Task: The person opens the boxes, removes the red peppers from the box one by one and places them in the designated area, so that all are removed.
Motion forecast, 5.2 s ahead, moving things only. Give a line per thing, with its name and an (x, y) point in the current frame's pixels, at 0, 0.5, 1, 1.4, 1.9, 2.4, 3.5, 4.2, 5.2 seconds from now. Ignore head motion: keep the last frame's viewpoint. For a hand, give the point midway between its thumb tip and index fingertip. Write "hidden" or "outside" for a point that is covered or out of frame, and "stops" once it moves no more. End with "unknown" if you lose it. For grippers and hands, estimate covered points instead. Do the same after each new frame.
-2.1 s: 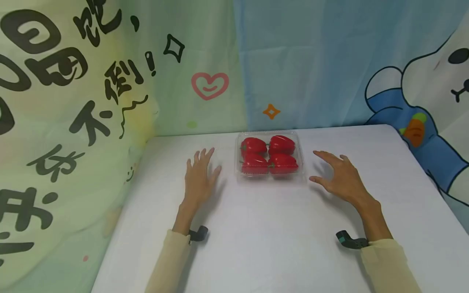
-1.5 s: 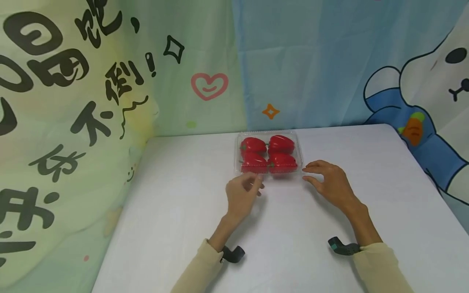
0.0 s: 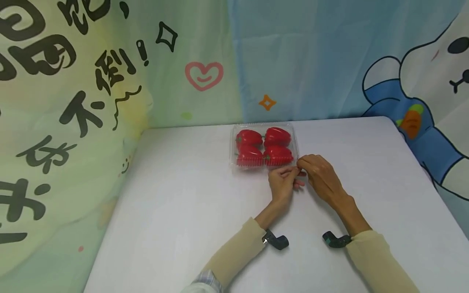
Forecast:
left hand: (304, 168) (305, 167) (305, 167) (304, 167) (305, 166) (304, 167) (304, 166) (304, 169) (235, 166)
right hand: (305, 166) (307, 165) (307, 165) (306, 165) (307, 164) (307, 164) (304, 162) (309, 141) (310, 117)

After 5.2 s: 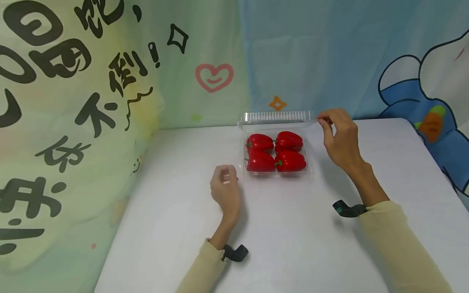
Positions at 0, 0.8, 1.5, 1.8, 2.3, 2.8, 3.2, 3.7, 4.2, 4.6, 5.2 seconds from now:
clear plastic clamshell box: (276, 148) (274, 155) (276, 169) stops
red bell pepper: (291, 161) (290, 175) (292, 191) stops
red bell pepper: (289, 142) (287, 154) (291, 168) stops
red bell pepper: (261, 162) (258, 176) (260, 191) stops
left hand: (243, 168) (244, 176) (243, 194) (244, 194) (244, 190) (244, 190) (244, 192) (241, 180) (243, 159) (249, 157) (250, 159)
right hand: (322, 119) (321, 106) (305, 121) (304, 128) (318, 125) (317, 139) (314, 161) (303, 182) (300, 187) stops

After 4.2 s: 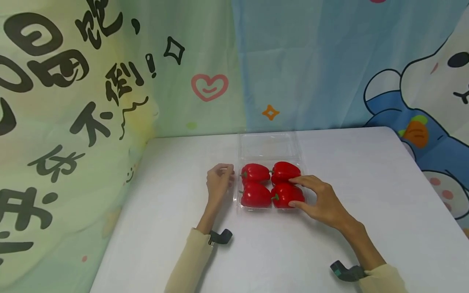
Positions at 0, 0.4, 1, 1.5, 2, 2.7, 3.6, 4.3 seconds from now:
red bell pepper: (288, 195) (287, 196) (288, 196) (288, 196) (288, 195) (290, 193) (327, 161) (332, 157)
right hand: (295, 192) (293, 194) (293, 194) (292, 194) (292, 191) (295, 188) (335, 158) (339, 152)

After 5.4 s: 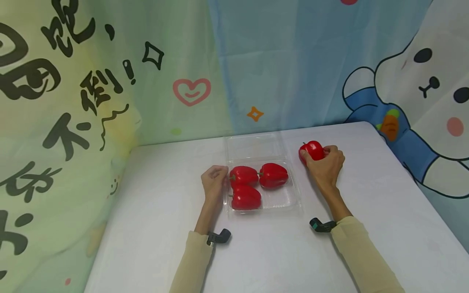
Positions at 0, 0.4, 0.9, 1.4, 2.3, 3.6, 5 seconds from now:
right hand: (317, 150) (318, 150) (322, 145) (302, 149) (278, 170) (277, 175) (277, 174)

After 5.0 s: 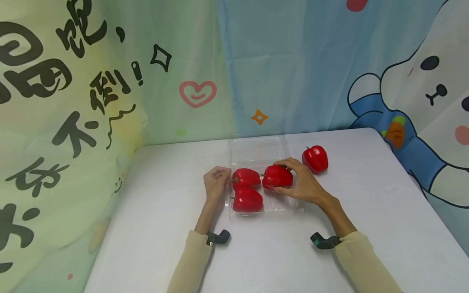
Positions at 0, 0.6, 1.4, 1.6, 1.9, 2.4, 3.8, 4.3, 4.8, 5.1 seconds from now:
red bell pepper: (278, 177) (281, 173) (292, 167) (295, 166) (300, 166) (309, 162) (339, 155) (347, 153) stops
right hand: (279, 177) (283, 172) (294, 166) (297, 165) (302, 163) (311, 160) (340, 151) (350, 149) stops

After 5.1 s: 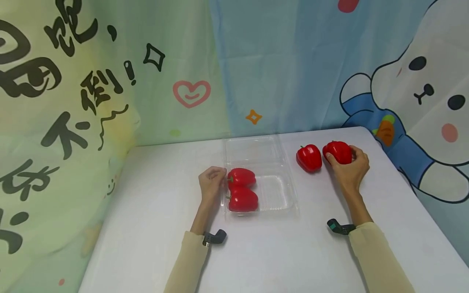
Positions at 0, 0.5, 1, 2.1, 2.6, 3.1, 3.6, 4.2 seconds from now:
right hand: (343, 149) (341, 151) (341, 152) (341, 152) (346, 144) (299, 151) (254, 182) (248, 193)

